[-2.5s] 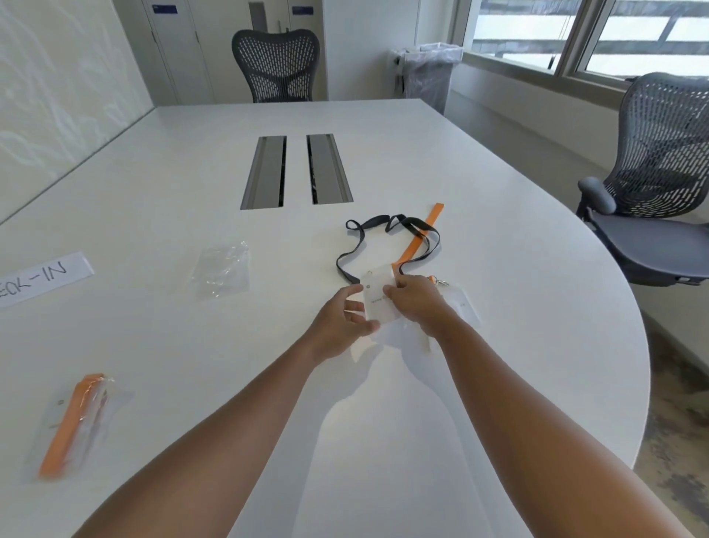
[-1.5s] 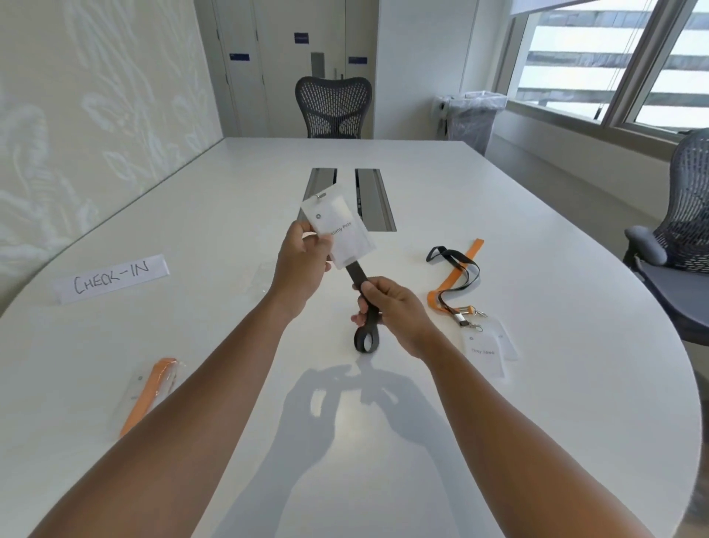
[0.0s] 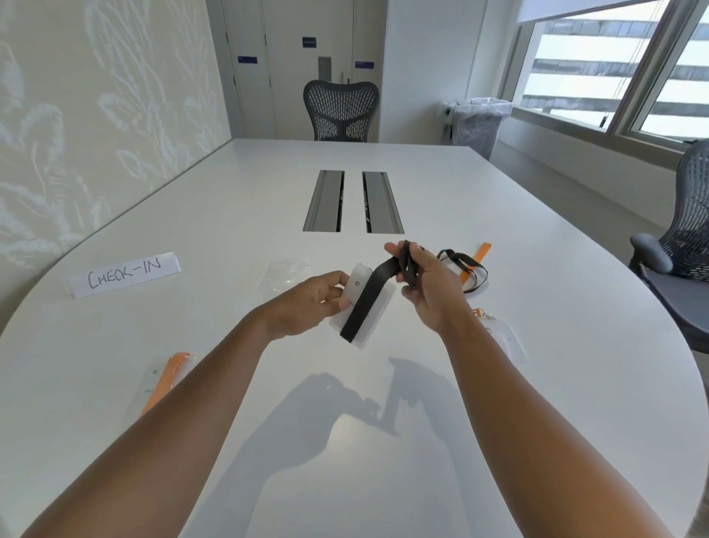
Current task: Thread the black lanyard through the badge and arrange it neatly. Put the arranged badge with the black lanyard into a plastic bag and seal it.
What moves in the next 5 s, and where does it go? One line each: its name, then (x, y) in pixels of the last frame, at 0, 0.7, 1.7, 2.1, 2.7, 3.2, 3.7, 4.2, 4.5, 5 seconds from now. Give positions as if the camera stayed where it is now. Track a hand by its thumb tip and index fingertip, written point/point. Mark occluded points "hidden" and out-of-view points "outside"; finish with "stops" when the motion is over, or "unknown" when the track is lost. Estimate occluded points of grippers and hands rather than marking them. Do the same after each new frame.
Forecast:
name badge with black lanyard: (363, 304) (342, 253) (341, 269) (369, 307) (384, 357) stops
left hand: (349, 296)/(356, 298) (327, 259)/(329, 252) (324, 273)/(320, 269) (353, 304)/(350, 303) (375, 361)/(357, 332) (370, 355)/(358, 339) (337, 328)/(341, 333) (272, 288)/(260, 291) (262, 283)/(241, 290) (267, 286)/(264, 288)
right hand: (412, 248)/(393, 249) (367, 297)/(352, 296) (351, 292)/(350, 304) (371, 291)/(376, 311) (388, 352)/(391, 339) (386, 350)/(397, 340) (363, 312)/(377, 307) (304, 302)/(312, 293) (291, 300)/(298, 285) (287, 299)/(298, 284)

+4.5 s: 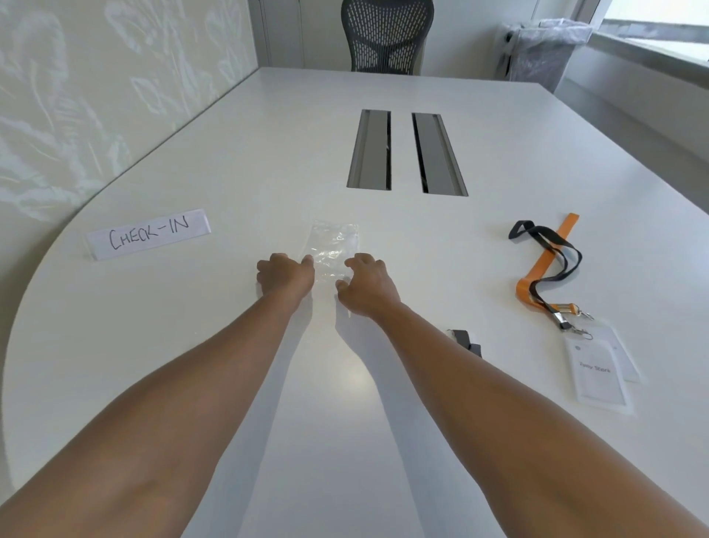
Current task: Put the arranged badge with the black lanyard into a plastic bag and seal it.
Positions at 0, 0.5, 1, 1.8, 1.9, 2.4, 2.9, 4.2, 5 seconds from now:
clear plastic bag: (332, 250) (331, 250) (330, 246) (344, 242) (351, 235) (391, 247) (405, 296) (397, 287) (417, 287)
left hand: (305, 254)/(281, 260) (311, 258)/(308, 260) (308, 256)/(312, 258) (329, 234)/(329, 237) (330, 236)/(328, 237) (368, 260)/(359, 249) (376, 256)/(374, 258) (379, 275)/(375, 276) (384, 273)/(385, 269)
right hand: (342, 279)/(348, 260) (336, 276)/(348, 257) (346, 255)/(355, 251) (354, 252)/(361, 250) (356, 247)/(365, 241) (397, 260)/(401, 244) (406, 301)/(405, 290) (380, 263)/(394, 264) (429, 280)/(434, 275)

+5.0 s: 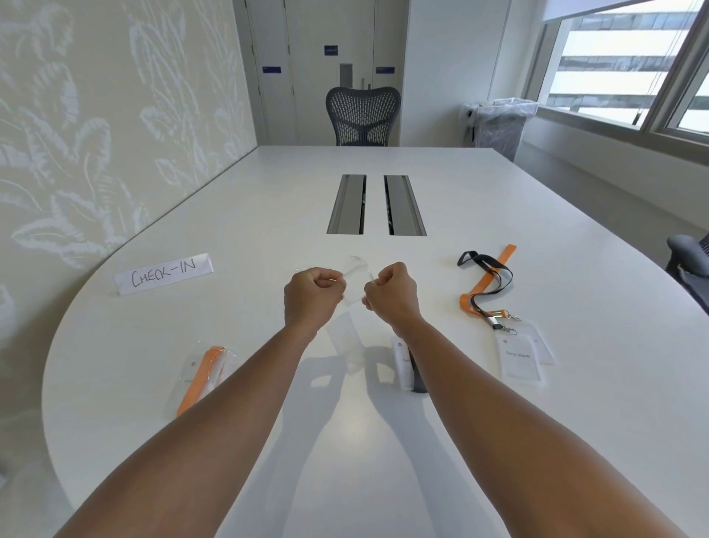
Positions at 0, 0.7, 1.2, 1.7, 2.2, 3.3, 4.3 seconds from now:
name badge with black lanyard: (407, 366) (407, 366) (407, 366) (407, 366) (407, 369) (386, 314) (377, 323)
clear plastic bag: (354, 282) (363, 294) (368, 305) (369, 315) (361, 340) (369, 325) (376, 320)
left hand: (341, 282)/(341, 279) (378, 314)/(355, 260) (387, 337)/(372, 275) (381, 343)/(368, 301) (378, 361)/(362, 320) (388, 350)/(366, 306) (380, 306)/(383, 302)
right hand: (375, 287)/(379, 283) (372, 315)/(366, 282) (376, 328)/(364, 295) (403, 304)/(395, 293) (413, 357)/(410, 333) (399, 306)/(408, 299) (389, 304)/(397, 294)

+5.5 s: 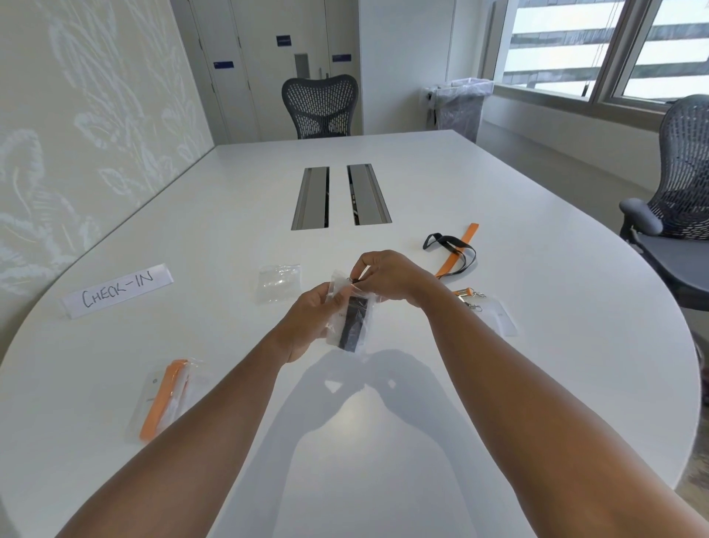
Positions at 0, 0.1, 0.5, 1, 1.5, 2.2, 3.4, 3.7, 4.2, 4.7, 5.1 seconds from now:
name badge with black lanyard: (352, 318) (352, 318) (339, 307) (338, 316) (344, 323) (345, 320) (344, 320) (344, 319) (342, 322) stops
clear plastic bag: (350, 315) (350, 314) (338, 306) (337, 315) (343, 322) stops
left hand: (351, 287)/(356, 291) (349, 285)/(355, 288) (332, 276)/(339, 283) (332, 282)/(336, 291) (327, 291)/(332, 299) (314, 290)/(322, 296) (325, 286)/(332, 303) (325, 286)/(333, 304) (326, 290)/(332, 304) (323, 291)/(327, 301) (322, 292)/(327, 301)
right hand: (352, 288)/(356, 285) (350, 288)/(355, 285) (345, 270)/(358, 276) (360, 277)/(369, 280) (350, 293)/(354, 296) (360, 285)/(356, 292) (364, 292)/(358, 291) (365, 292)/(358, 292) (357, 293)/(353, 297) (357, 293)/(355, 294) (362, 297)/(355, 293)

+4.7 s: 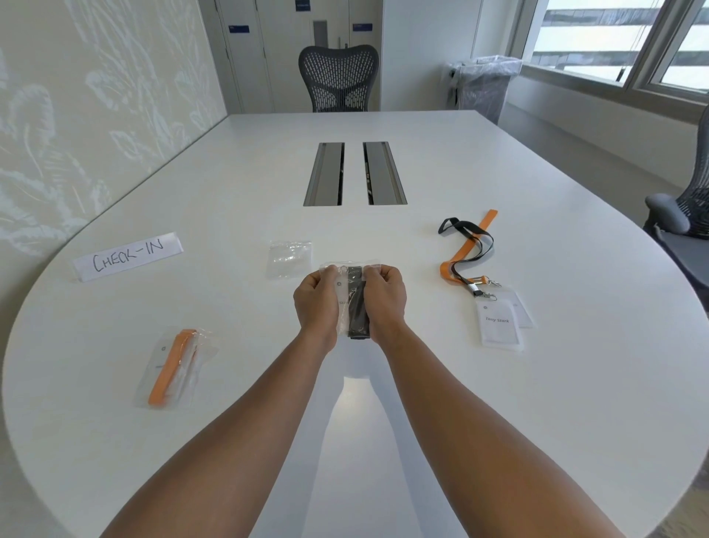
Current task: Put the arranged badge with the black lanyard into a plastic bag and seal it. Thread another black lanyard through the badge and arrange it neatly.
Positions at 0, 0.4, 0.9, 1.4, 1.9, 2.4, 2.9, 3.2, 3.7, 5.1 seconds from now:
name badge with black lanyard: (356, 302) (353, 304) (322, 311) (196, 360) (185, 385) (194, 384) (207, 377) (215, 372) stops
clear plastic bag: (353, 300) (352, 302) (319, 309) (183, 362) (170, 389) (180, 387) (201, 375) (213, 369) stops
name badge with black lanyard: (498, 322) (498, 322) (498, 322) (498, 322) (498, 322) (498, 322) (498, 322) (498, 322) (498, 322) (454, 277)
left hand: (336, 270)/(339, 280) (334, 271)/(339, 280) (307, 274)/(306, 282) (197, 307)/(200, 312) (183, 336)/(183, 337) (191, 331)/(179, 321) (238, 314)/(238, 314) (293, 299)/(291, 301) (425, 311)/(424, 304) (433, 277)/(444, 281)
right hand: (371, 274)/(368, 275) (376, 278)/(369, 274) (342, 276)/(341, 277) (236, 319)/(243, 322) (226, 343)/(232, 344) (226, 333)/(233, 338) (258, 316)/(265, 321) (313, 294)/(317, 299) (440, 284)/(446, 282) (466, 282)/(461, 284)

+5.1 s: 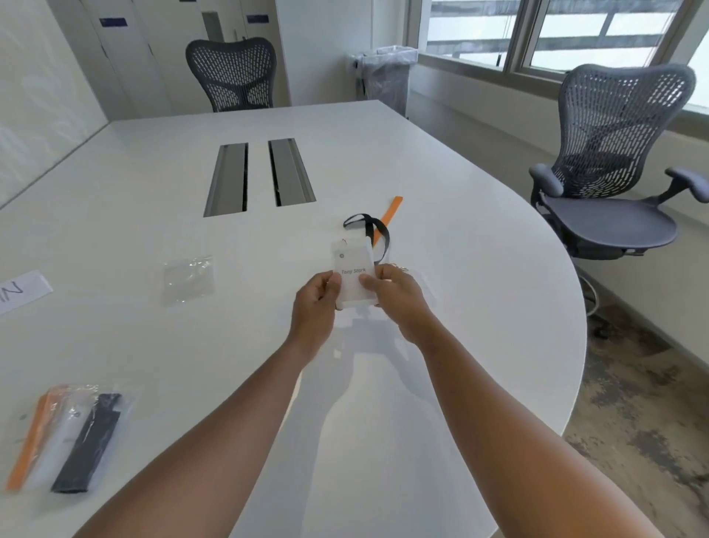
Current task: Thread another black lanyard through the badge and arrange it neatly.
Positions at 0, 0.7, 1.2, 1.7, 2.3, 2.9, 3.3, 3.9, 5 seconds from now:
name badge with black lanyard: (354, 272) (265, 200) (208, 179) (256, 239) (169, 233) (39, 164) (75, 172) (206, 154) (238, 241)
left hand: (333, 276)/(345, 278) (241, 201)/(259, 211) (190, 181)/(193, 189) (234, 242)/(231, 246) (151, 237)/(154, 244) (21, 179)/(35, 187) (52, 184)/(58, 192) (174, 154)/(176, 159) (216, 235)/(216, 244)
right hand: (365, 275)/(361, 278) (263, 254)/(266, 259) (238, 243)/(230, 273) (290, 199)/(273, 210) (274, 282)/(271, 287) (320, 299)/(313, 300) (325, 302)/(323, 299) (205, 220)/(211, 222) (286, 161)/(262, 159)

